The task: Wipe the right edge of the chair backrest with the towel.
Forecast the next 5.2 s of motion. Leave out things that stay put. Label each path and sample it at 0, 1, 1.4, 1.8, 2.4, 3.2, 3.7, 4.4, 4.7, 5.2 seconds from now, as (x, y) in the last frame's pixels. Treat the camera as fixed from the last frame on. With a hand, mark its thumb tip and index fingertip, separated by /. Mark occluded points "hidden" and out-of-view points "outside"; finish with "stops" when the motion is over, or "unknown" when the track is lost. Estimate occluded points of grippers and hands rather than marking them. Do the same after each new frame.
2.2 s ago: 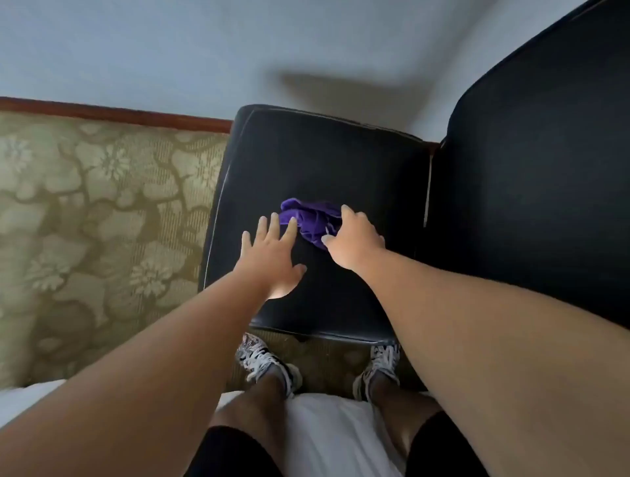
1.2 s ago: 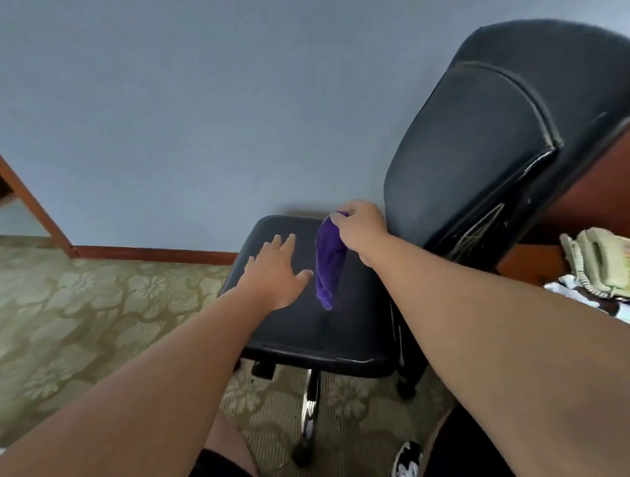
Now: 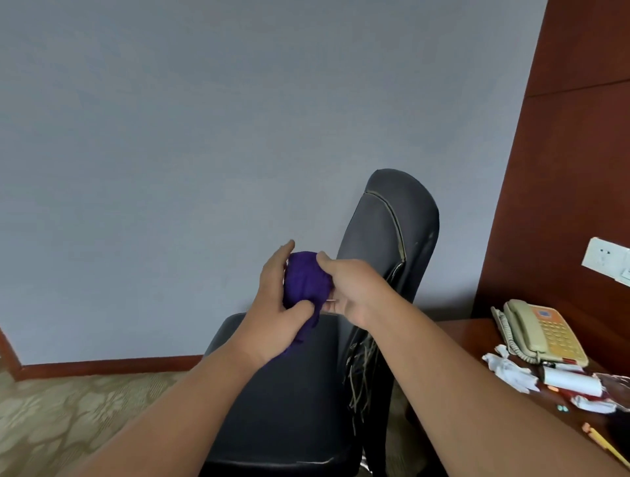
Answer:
purple towel: (306, 287) (382, 269) (378, 287) (393, 277) (393, 279) (394, 277) (387, 290) (404, 280) (400, 272) (392, 265)
left hand: (315, 301)/(294, 243) (392, 255)/(386, 270) (388, 286)/(377, 296) (403, 276)/(391, 282) (404, 276)/(391, 282) (406, 268)/(394, 276) (401, 272)/(393, 286) (415, 267)/(403, 279) (415, 245)/(404, 261) (400, 255)/(386, 267)
right hand: (315, 255)/(306, 272) (401, 185)/(401, 198) (421, 199)/(410, 187) (425, 206)/(438, 186) (423, 210)/(433, 192) (416, 225)/(427, 198) (420, 224)/(430, 190) stops

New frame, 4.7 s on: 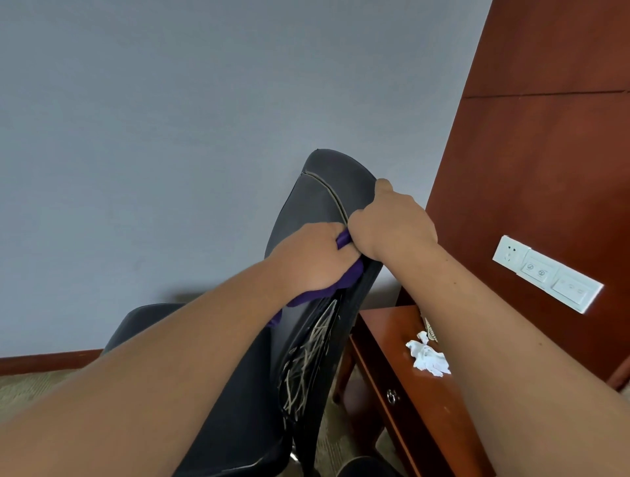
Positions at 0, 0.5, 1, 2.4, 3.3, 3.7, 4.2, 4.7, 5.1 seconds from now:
purple towel: (337, 272) (328, 264) (329, 274) (340, 271) (323, 298) (329, 291) (301, 308) (309, 313) (333, 277)
left hand: (355, 240)/(342, 258) (338, 251)/(322, 264) (347, 238)/(337, 256) (351, 269)/(333, 269) (336, 302)/(323, 280) (337, 290)/(323, 280) (318, 293)/(309, 298) (315, 311)/(312, 300) (345, 259)/(332, 268)

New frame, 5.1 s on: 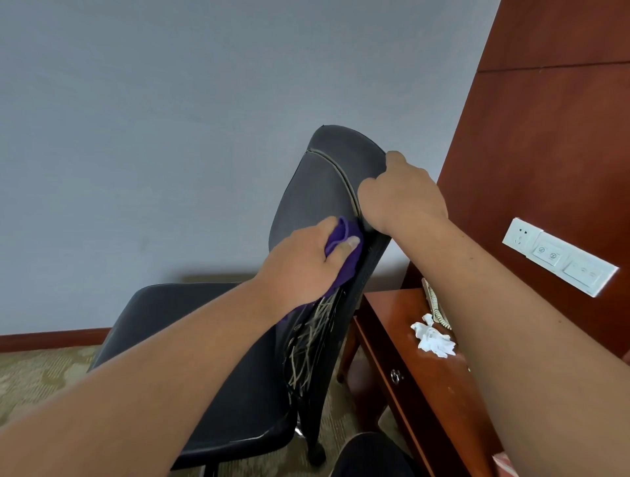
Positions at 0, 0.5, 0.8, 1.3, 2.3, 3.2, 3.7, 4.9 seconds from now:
purple towel: (340, 254) (330, 262) (340, 250) (296, 302) (332, 262) (339, 269) (335, 295) (333, 283)
left hand: (353, 235)/(340, 244) (346, 231)/(340, 249) (352, 230)/(340, 241) (305, 289)/(293, 300) (341, 246)/(328, 257) (352, 248)/(340, 267) (338, 292)/(330, 293) (340, 276)/(324, 288)

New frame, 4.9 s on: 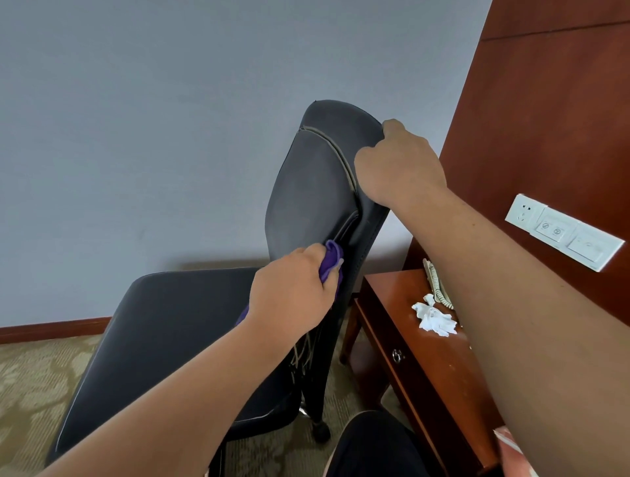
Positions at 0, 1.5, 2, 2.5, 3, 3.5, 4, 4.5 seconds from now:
purple towel: (330, 263) (335, 243) (327, 267) (323, 290) (326, 276) (322, 255) (308, 288) (323, 263)
left hand: (337, 255)/(321, 268) (342, 238)/(324, 248) (335, 256)/(323, 272) (333, 287)/(322, 302) (333, 266)/(321, 282) (330, 240)/(317, 257) (314, 277)/(300, 292) (331, 254)/(312, 265)

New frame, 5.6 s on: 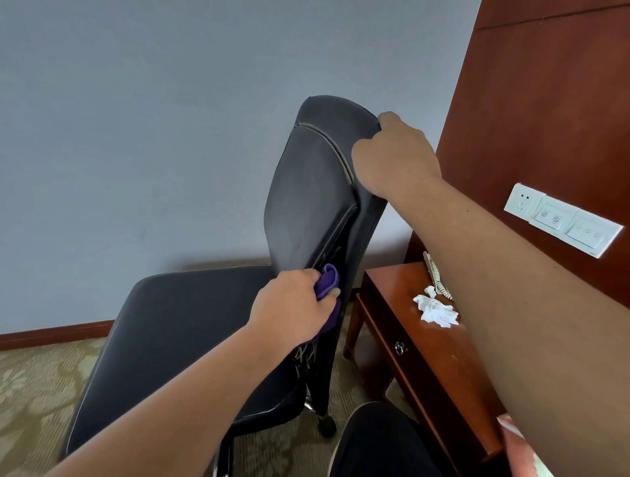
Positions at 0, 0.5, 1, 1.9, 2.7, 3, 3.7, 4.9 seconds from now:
purple towel: (328, 290) (329, 281) (330, 269) (297, 266) (348, 220) (339, 242) (317, 274) (305, 271)
left hand: (337, 283)/(321, 297) (336, 276)/(326, 286) (335, 261)/(321, 267) (310, 239)/(298, 251) (356, 181)/(349, 195) (351, 232)/(332, 240) (318, 271)/(318, 255) (316, 269)/(302, 268)

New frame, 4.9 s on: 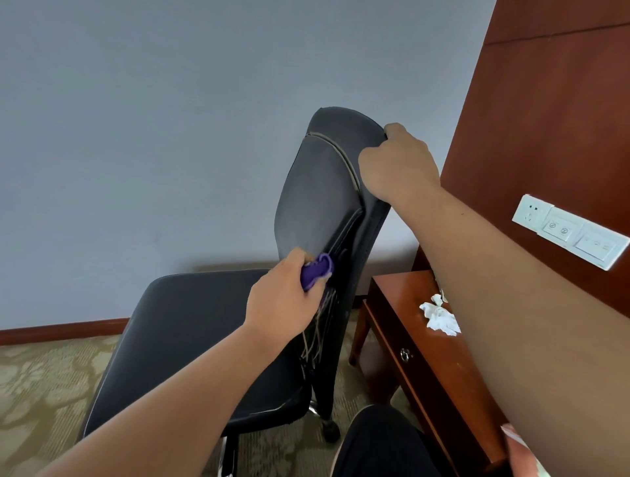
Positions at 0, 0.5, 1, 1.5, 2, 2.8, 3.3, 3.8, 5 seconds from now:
purple towel: (314, 272) (325, 258) (316, 279) (331, 256) (307, 297) (322, 297) (324, 289) (326, 294) (329, 298)
left hand: (325, 271)/(312, 270) (332, 259)/(316, 256) (318, 281)/(306, 280) (342, 257)/(324, 254) (317, 295)/(300, 301) (324, 298)/(325, 294) (327, 287)/(327, 283) (333, 280)/(334, 280) (333, 288)/(336, 296)
right hand: (379, 157)/(379, 142) (366, 177)/(387, 166) (369, 188)/(372, 204) (369, 189)/(373, 198) (367, 190)/(371, 198) (365, 193)/(370, 201) stops

